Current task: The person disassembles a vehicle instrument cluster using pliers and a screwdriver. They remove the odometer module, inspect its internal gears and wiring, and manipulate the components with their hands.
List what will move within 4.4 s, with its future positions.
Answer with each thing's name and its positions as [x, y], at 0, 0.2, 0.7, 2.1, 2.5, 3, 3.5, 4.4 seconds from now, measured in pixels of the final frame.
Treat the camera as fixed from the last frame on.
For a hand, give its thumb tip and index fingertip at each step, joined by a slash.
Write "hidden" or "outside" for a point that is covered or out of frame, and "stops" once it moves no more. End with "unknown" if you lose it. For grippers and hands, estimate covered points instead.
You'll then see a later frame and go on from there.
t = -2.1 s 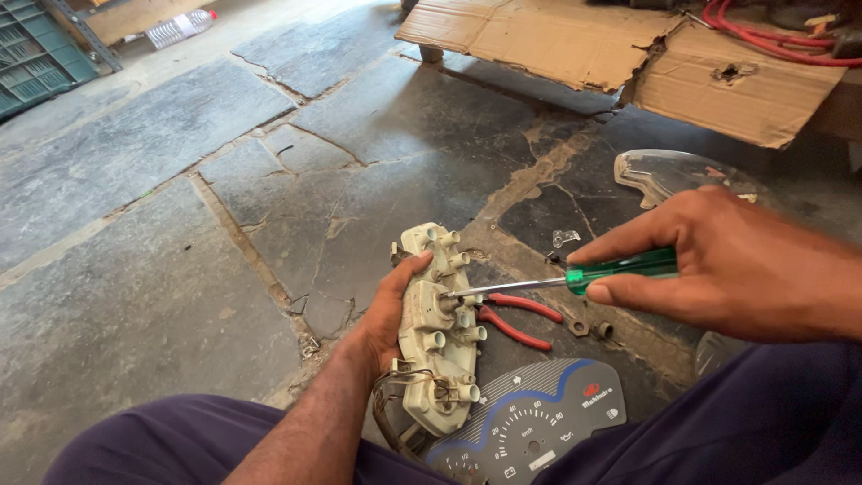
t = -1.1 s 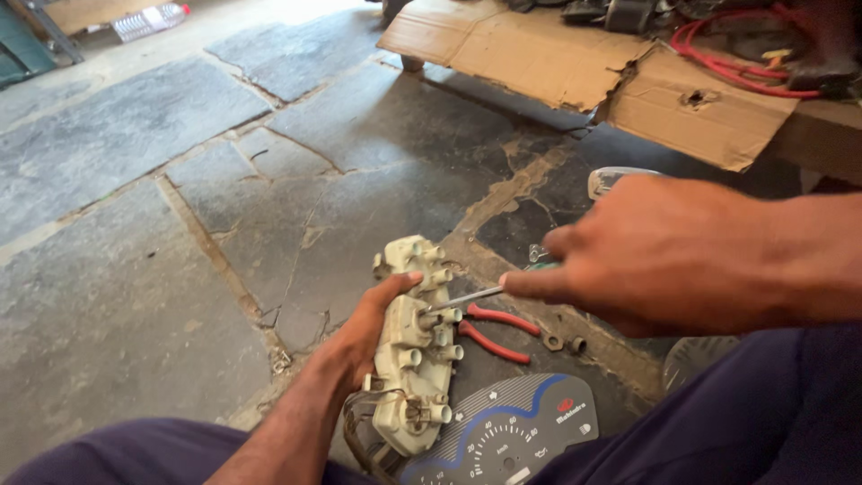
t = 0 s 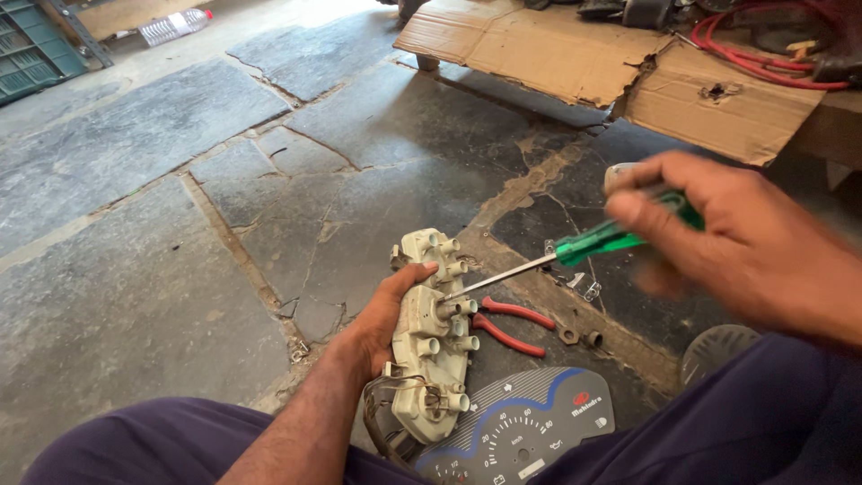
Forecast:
green-handled screwdriver: [566, 252] [567, 252] [570, 249] [576, 243] [641, 163] [581, 224] [625, 266] [625, 266]
right hand: [622, 216]/[617, 214] [627, 238]/[611, 208] [631, 237]/[612, 203] [634, 217]/[615, 191] [702, 168]/[697, 173] [567, 266]/[582, 255] [447, 308]/[458, 309] [469, 292]/[468, 285]

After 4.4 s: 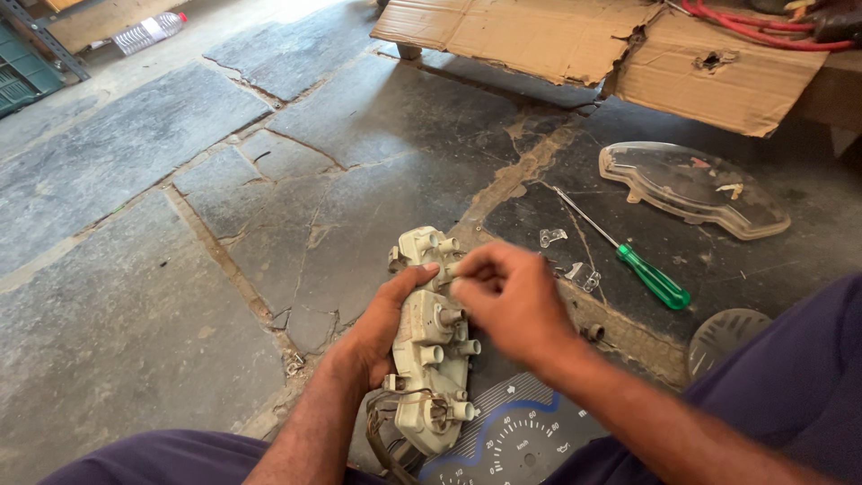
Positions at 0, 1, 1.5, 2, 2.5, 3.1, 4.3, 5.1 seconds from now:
right hand: [463, 289]/[463, 282] [449, 334]/[465, 328] [454, 329]/[464, 323] [455, 333]/[455, 316] [452, 333]/[458, 319] [455, 336]/[462, 327] [519, 279]/[526, 271] [450, 307]/[456, 313]

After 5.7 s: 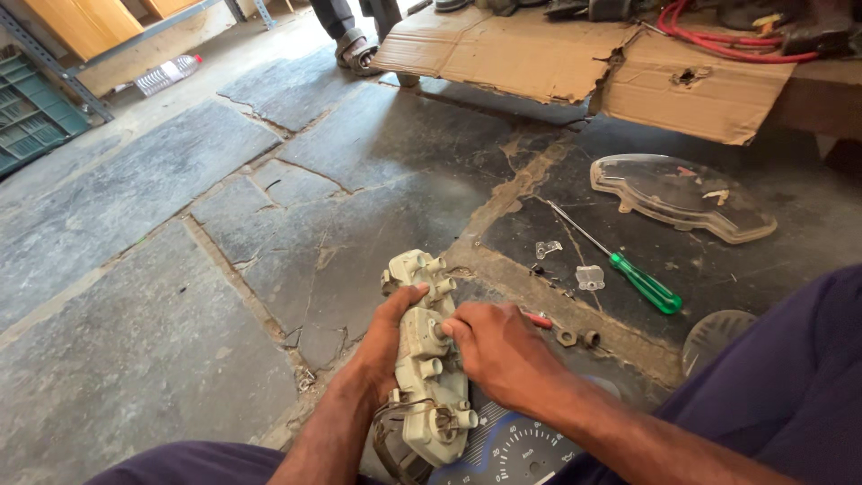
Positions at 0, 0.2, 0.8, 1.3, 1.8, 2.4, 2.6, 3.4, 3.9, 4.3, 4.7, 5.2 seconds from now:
white instrument cluster housing: [428, 354] [423, 346] [423, 306] [399, 316] [407, 317] [457, 284] [474, 285] [459, 303] [461, 318] [414, 362] stops
odometer module with number wheels: hidden hidden [447, 292] [436, 299] [424, 307] [461, 301] [469, 307] [451, 300] [439, 277] [438, 294] [454, 304] [470, 294]
left hand: [422, 286]/[452, 306] [423, 270]/[451, 300] [455, 303]/[456, 308] [427, 309]/[436, 319] [446, 321]/[443, 319] [491, 317]/[422, 281] [504, 328]/[429, 289] [459, 306]/[433, 291] [450, 289]/[432, 270] [452, 305]/[437, 276] [463, 322]/[447, 285] [463, 294]/[469, 283]
right hand: [445, 320]/[457, 329] [455, 311]/[456, 324] [500, 291]/[495, 302] [472, 305]/[468, 321] [480, 311]/[471, 324] [492, 324]/[481, 328] [512, 300]/[480, 328] [486, 299]/[465, 325] [490, 312]/[492, 347] [510, 314]/[509, 291] [478, 327]/[469, 269] [493, 306]/[486, 269]

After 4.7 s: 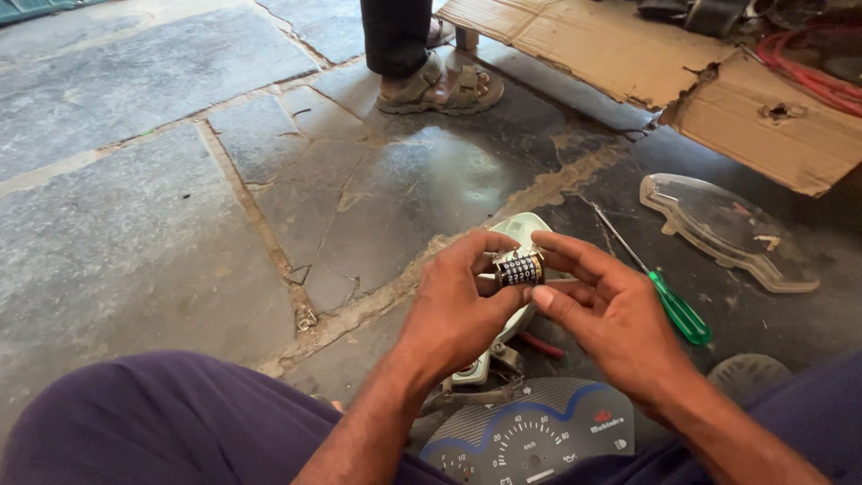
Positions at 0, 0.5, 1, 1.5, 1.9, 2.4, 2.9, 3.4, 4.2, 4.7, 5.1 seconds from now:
odometer module with number wheels: [517, 268] [534, 262] [537, 259] [546, 255] [548, 258] [550, 257] [550, 254] [550, 252] [529, 244] [533, 230] [535, 232]
left hand: [526, 288]/[514, 247] [535, 259]/[534, 251] [542, 273]/[542, 248] [551, 285]/[550, 233] [552, 288]/[551, 236] [554, 283]/[547, 224] [547, 290]/[530, 215] [551, 284]/[534, 219] [541, 271]/[522, 218] [536, 258]/[505, 213] [552, 260]/[516, 210]
right hand: [539, 297]/[538, 237] [556, 280]/[553, 241] [557, 283]/[556, 240] [559, 280]/[560, 234] [560, 281]/[560, 236] [562, 280]/[562, 234] [573, 269]/[567, 234] [577, 263]/[557, 248] [567, 264]/[556, 234] [569, 267]/[555, 233] [570, 271]/[555, 235]

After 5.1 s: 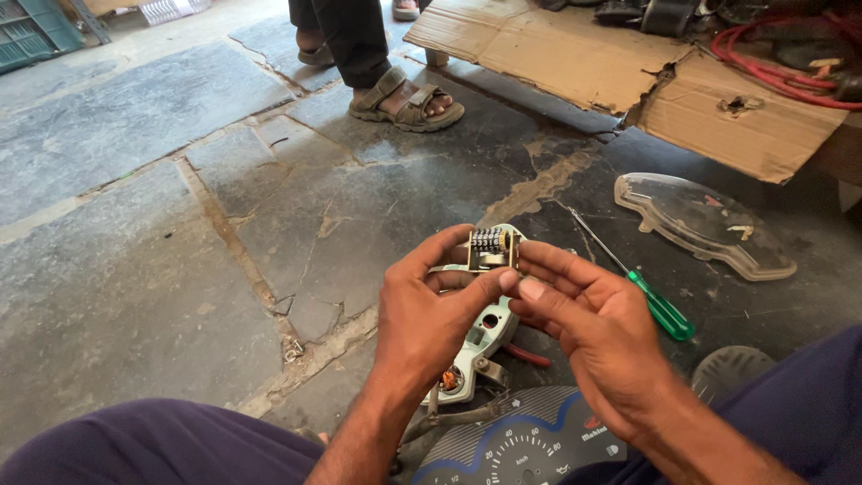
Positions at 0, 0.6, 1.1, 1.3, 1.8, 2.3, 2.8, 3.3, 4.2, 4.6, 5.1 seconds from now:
odometer module with number wheels: [493, 251] [451, 239] [418, 231] [419, 223] [419, 235] [419, 236] [435, 236] [440, 243] [507, 289] stops
left hand: [509, 278]/[475, 230] [430, 233]/[457, 243] [387, 227]/[429, 236] [383, 219]/[430, 208] [388, 235]/[443, 191] [389, 237]/[441, 200] [402, 240]/[451, 205] [405, 244]/[463, 199] [492, 274]/[525, 278] [496, 274]/[521, 290] [489, 265]/[529, 283]
right hand: [529, 287]/[515, 251] [524, 284]/[504, 274] [520, 287]/[501, 278] [520, 288]/[500, 280] [516, 291]/[497, 282] [523, 285]/[504, 277] [518, 291]/[499, 283] [519, 291]/[500, 282] [540, 273]/[529, 275] [542, 271]/[532, 281] [540, 284]/[528, 278]

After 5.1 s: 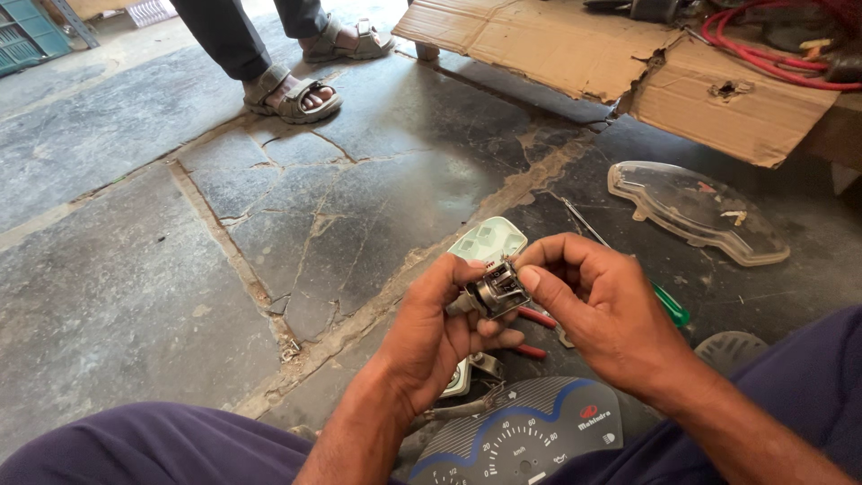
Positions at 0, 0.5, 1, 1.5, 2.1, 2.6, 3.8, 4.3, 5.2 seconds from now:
white instrument cluster housing: [485, 247] [485, 247] [485, 247] [485, 247] [485, 247] [473, 311] [494, 306] stops
odometer module with number wheels: [496, 288] [495, 286] [498, 286] [483, 281] [415, 242] [387, 239] [343, 216] [369, 245] [394, 252]
red-handled pliers: [528, 333] [528, 333] [528, 333] [528, 333] [529, 344] [529, 351] [508, 264] [439, 357] [447, 346]
left hand: [475, 262]/[516, 278] [474, 260]/[504, 276] [479, 263]/[515, 261] [459, 256]/[499, 261] [384, 219]/[421, 229] [349, 210]/[388, 233] [303, 210]/[345, 206] [332, 229]/[373, 218] [362, 223]/[392, 223]
right hand: [527, 278]/[515, 272] [527, 273]/[520, 265] [527, 276]/[522, 285] [546, 258]/[530, 274] [498, 352]/[512, 307] [529, 368]/[550, 328] [514, 287]/[500, 343] [455, 370]/[451, 429] [479, 320]/[481, 388]

